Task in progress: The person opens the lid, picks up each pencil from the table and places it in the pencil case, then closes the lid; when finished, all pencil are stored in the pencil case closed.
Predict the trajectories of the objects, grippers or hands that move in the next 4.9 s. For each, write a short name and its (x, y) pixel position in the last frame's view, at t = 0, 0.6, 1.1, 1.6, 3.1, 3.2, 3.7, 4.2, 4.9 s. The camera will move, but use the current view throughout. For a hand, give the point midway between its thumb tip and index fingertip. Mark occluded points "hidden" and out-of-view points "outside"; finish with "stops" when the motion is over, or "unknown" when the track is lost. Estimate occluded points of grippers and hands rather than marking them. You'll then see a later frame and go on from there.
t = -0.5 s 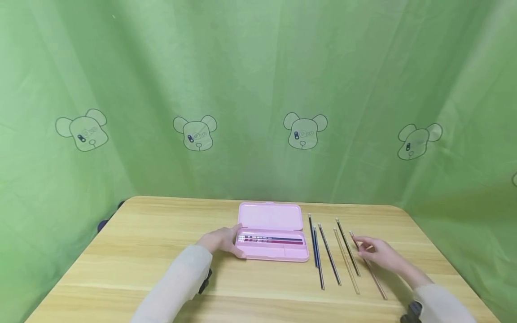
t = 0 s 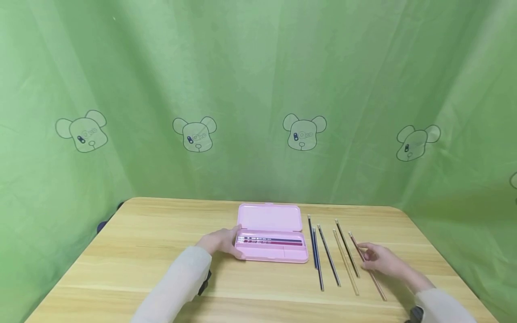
pink pencil: (368, 266) (368, 267) (368, 262) (353, 246) (273, 235) stops
right hand: (369, 254) (371, 255) (372, 252) (361, 244) (292, 235) (289, 234) (281, 232) stops

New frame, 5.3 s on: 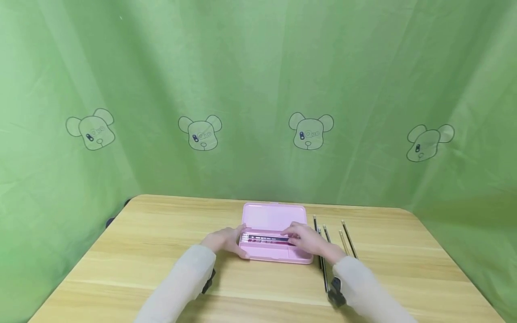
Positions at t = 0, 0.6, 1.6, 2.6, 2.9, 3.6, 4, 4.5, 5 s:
black pencil: (352, 248) (352, 248) (354, 250) (357, 247) (348, 240) (337, 236) (324, 235) (288, 236) (277, 234)
right hand: (297, 236) (326, 236) (362, 246) (372, 249) (364, 242) (353, 237) (340, 236) (308, 236) (294, 233)

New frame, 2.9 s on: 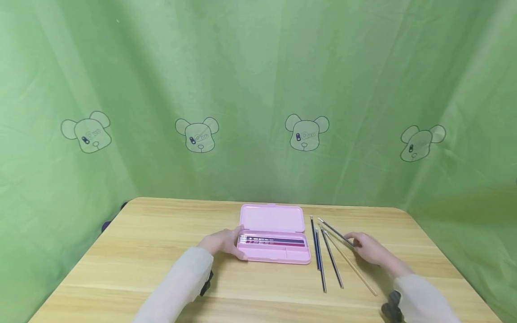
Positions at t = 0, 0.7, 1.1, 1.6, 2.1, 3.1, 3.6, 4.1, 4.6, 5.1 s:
black pencil: (345, 240) (334, 235) (321, 235) (285, 237) (275, 235) stops
right hand: (360, 241) (349, 237) (337, 235) (306, 236) (292, 234) (289, 234) (290, 234) (295, 235) (302, 229) (324, 230)

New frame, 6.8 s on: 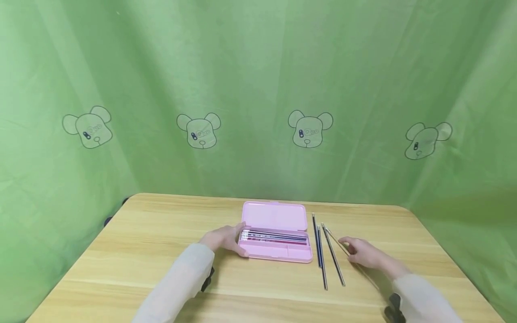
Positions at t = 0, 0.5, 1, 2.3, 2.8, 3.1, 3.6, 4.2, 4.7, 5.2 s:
yellow pencil: (350, 255) (340, 234) (315, 232) (274, 241) (273, 240) (273, 239) (274, 239) hidden hidden hidden
right hand: (354, 248) (348, 231) (323, 230) (284, 239) (283, 239) (288, 235) (309, 233) (334, 238) (339, 247) (341, 249)

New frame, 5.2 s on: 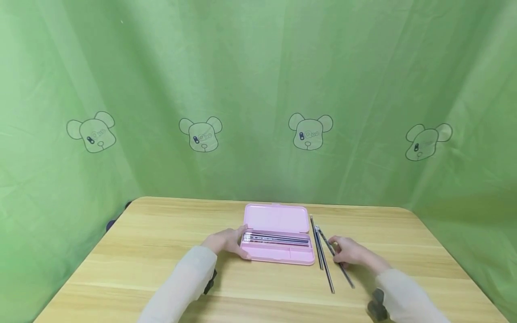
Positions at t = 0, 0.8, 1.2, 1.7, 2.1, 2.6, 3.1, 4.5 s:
blue striped pencil: (335, 257) (325, 241) (300, 236) (276, 237) stops
right hand: (343, 251) (333, 236) (313, 235) (294, 239) (289, 239) (289, 239) (290, 235) (332, 244)

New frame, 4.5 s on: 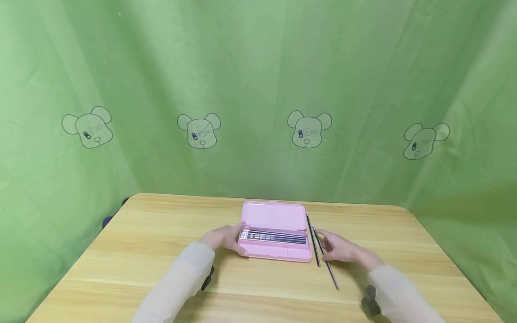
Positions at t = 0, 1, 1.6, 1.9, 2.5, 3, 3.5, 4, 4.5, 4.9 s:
blue striped pencil: (326, 257) (340, 246) (309, 230) (283, 233) (272, 236) (271, 235) (272, 236) (272, 237) hidden hidden
right hand: (329, 242) (344, 240) (315, 227) (296, 231) (284, 233) (284, 232) (284, 233) (299, 228) (320, 229) (325, 235)

